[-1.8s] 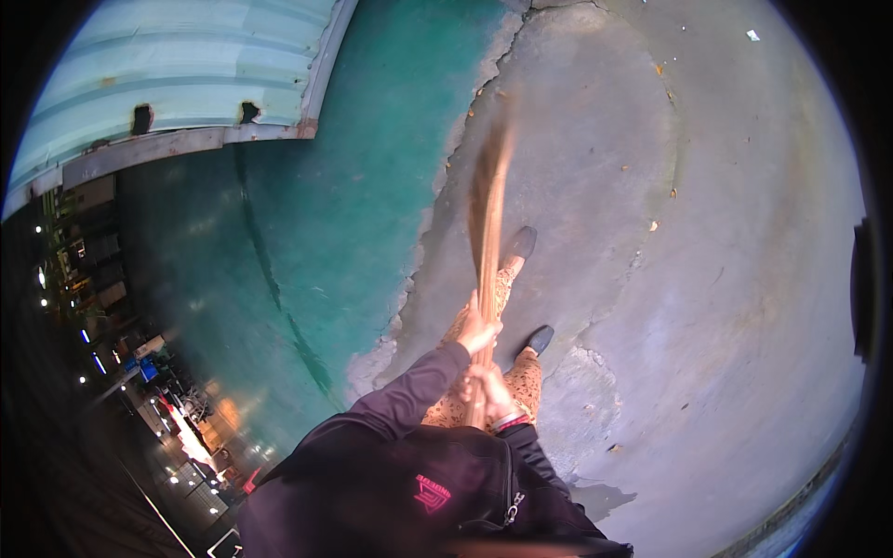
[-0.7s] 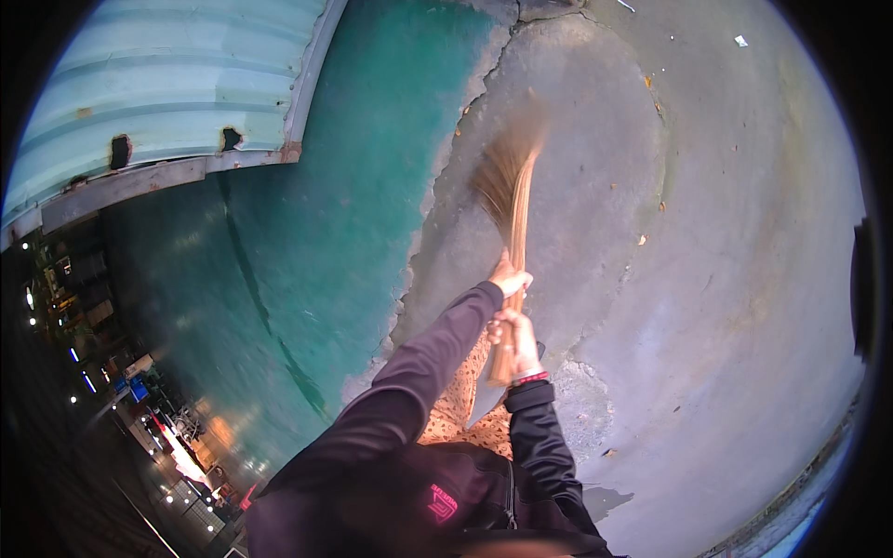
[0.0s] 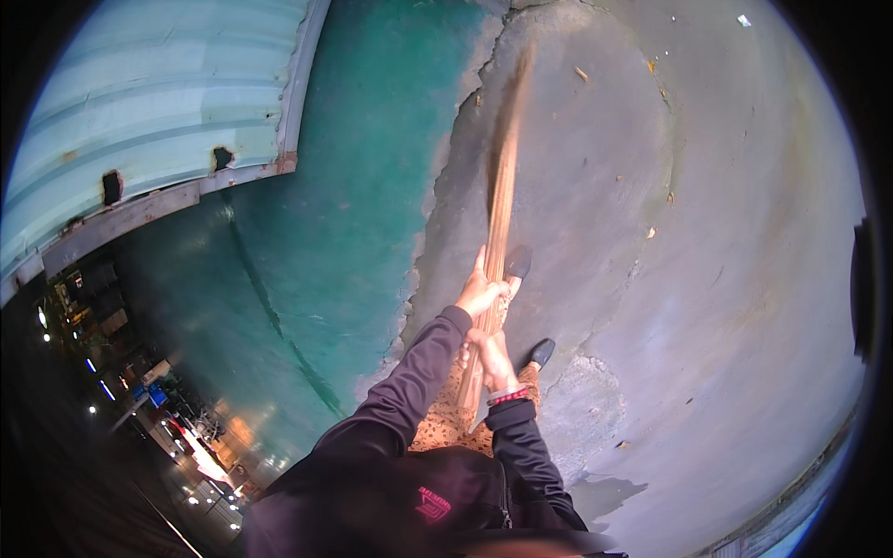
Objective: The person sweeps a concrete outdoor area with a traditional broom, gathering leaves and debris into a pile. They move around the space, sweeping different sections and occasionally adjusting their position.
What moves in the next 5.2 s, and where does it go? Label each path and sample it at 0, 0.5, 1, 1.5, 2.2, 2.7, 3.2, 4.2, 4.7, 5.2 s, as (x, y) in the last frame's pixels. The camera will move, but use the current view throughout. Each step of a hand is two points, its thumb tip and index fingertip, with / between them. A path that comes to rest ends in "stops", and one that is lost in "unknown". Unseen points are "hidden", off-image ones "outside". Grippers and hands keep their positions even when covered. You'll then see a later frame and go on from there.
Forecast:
straw stick broom: (500, 216) (500, 181) (656, 331) (491, 151) (710, 222) (586, 81) (756, 141) (476, 445) (649, 336) (453, 458)
left hand: (505, 283)/(479, 243) (506, 252)/(480, 210) (626, 359)/(637, 320) (502, 192)/(499, 199) (683, 283)/(676, 240) (592, 129)/(589, 132) (734, 165)/(727, 144) (444, 410)/(455, 398) (637, 293)/(634, 285) (503, 428)/(500, 402)
right hand: (470, 330)/(469, 335) (480, 291)/(482, 286) (589, 346)/(585, 345) (514, 222)/(510, 224) (650, 298)/(642, 296) (647, 154)/(637, 160) (704, 147)/(697, 158) (467, 391)/(462, 386) (668, 307)/(663, 296) (440, 409)/(437, 399)

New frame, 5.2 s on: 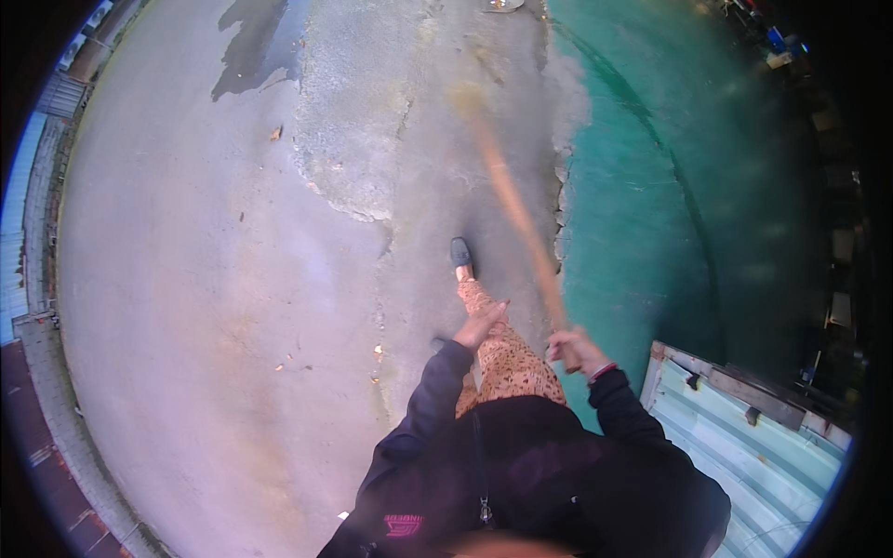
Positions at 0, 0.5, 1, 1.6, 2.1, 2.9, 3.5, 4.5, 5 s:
straw stick broom: (520, 223) (605, 164) (449, 74) (650, 82) (472, 23) outside outside outside outside
left hand: (497, 310)/(499, 307) (351, 429)/(350, 429) (291, 249)/(289, 235) (317, 83)/(320, 78) (326, 85)/(330, 88) (343, 0)/(340, 1) outside outside outside
right hand: (553, 335)/(555, 333) (560, 186)/(561, 189) (472, 119)/(479, 123) (628, 93)/(630, 99) (441, 41)/(440, 49) (529, 2)/(531, 4) outside outside outside

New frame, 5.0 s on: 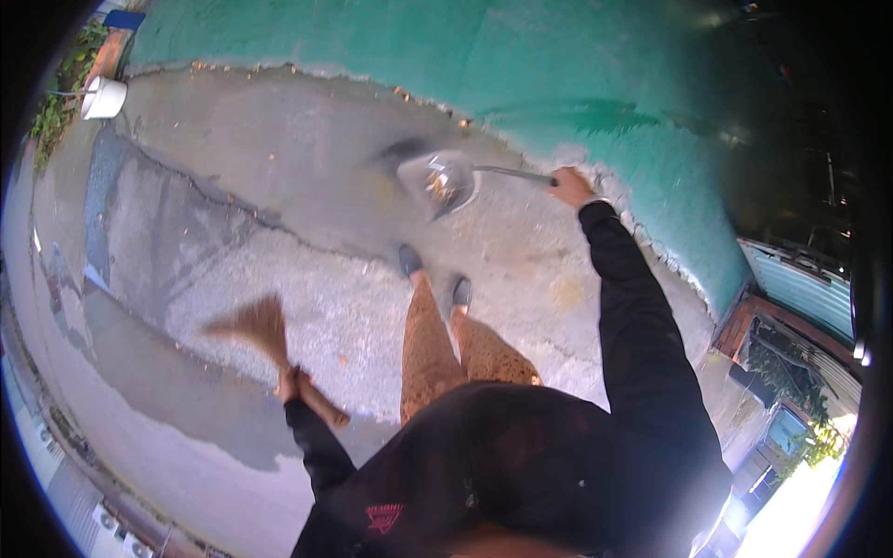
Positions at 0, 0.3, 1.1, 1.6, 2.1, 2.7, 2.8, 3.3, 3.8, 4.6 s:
straw stick broom: (275, 349) (381, 237) (354, 248) (483, 202) (496, 203) (430, 163) (415, 165) (390, 162) (324, 200) (358, 116)
long-handled gray dustpan: (444, 183) (493, 213) (541, 258) (540, 253) (540, 253) (540, 253) (540, 253) (540, 253) (540, 253) hidden
left hand: (306, 360)/(307, 363) (396, 289)/(380, 269) (375, 273)/(367, 270) (504, 265)/(483, 241) (517, 263)/(491, 239) (457, 207)/(435, 191) (453, 207)/(423, 192) (447, 200)/(411, 191) (371, 224)/(362, 226) (423, 145)/(392, 151)
right hand: (549, 192)/(555, 188) (600, 264)/(608, 274) (614, 332)/(616, 340) (494, 319)/(498, 305) (508, 317)/(514, 304) (448, 258)/(455, 250) (452, 258)/(455, 247) (459, 251)/(463, 240) (389, 261)/(389, 248) (439, 182)/(435, 173)

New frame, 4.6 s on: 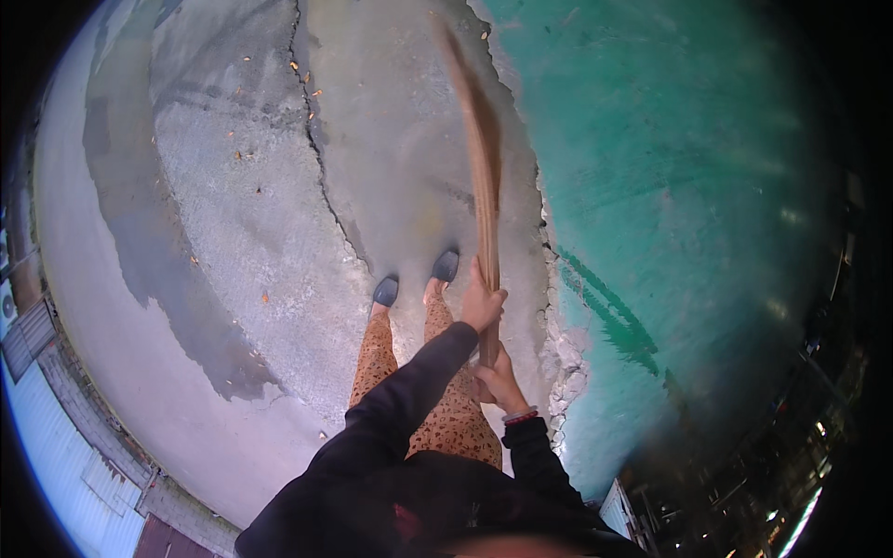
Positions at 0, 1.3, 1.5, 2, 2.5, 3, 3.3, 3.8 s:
straw stick broom: (486, 195) (211, 143) (255, 91) (384, 30) (402, 3) (365, 2) outside outside
left hand: (499, 289)/(473, 254) (261, 160)/(250, 165) (292, 134)/(275, 127) (419, 83)/(397, 68) (444, 53)/(411, 44) (406, 44)/(375, 47) outside outside
right hand: (474, 353)/(479, 334) (258, 205)/(264, 203) (257, 202)/(270, 195) (369, 101)/(376, 105) (403, 68)/(411, 74) (395, 50)/(402, 56) (413, 20)/(417, 27) outside

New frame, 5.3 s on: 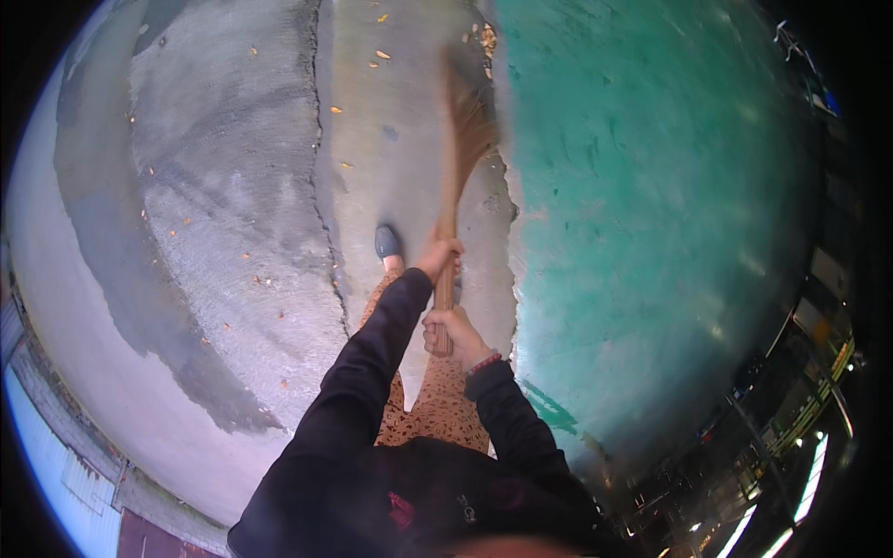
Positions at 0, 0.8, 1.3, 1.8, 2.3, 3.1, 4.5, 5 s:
straw stick broom: (453, 188) (386, 100) (469, 69) (460, 56) (477, 44) (453, 71) outside (221, 49)
left hand: (462, 250)/(447, 219) (431, 161)/(395, 141) (487, 140)/(455, 115) (474, 105)/(442, 85) (490, 98)/(456, 75) (465, 143)/(435, 120) (444, 30)/(413, 22) (283, 53)/(254, 72)
right hand: (428, 322)/(431, 318) (439, 231)/(441, 234) (459, 195)/(466, 199) (450, 166)/(454, 168) (471, 153)/(476, 156) (437, 218)/(440, 221) (390, 80)/(396, 80) (309, 42)/(318, 41)

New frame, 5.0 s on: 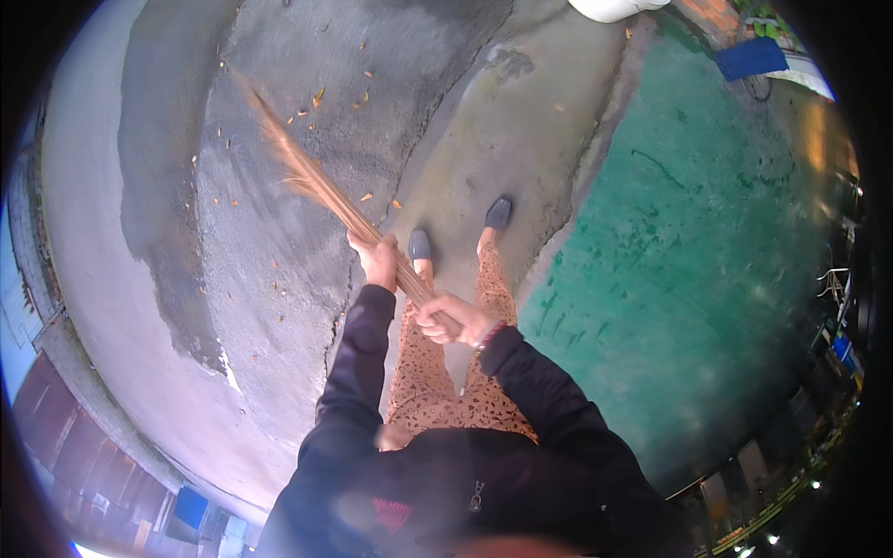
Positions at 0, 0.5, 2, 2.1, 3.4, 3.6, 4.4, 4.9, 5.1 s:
straw stick broom: (342, 209) (611, 223) outside outside outside outside outside outside outside
left hand: (393, 247)/(361, 230) (594, 264)/(590, 239) (455, 32)/(439, 28) (486, 44)/(471, 39) outside outside unknown
right hand: (417, 325)/(424, 326) (536, 301)/(536, 304) (455, 68)/(447, 79) (481, 83)/(467, 93) (623, 12)/(614, 22) (620, 15)/(615, 20) (583, 49)/(582, 59) (555, 4)/(546, 2) outside

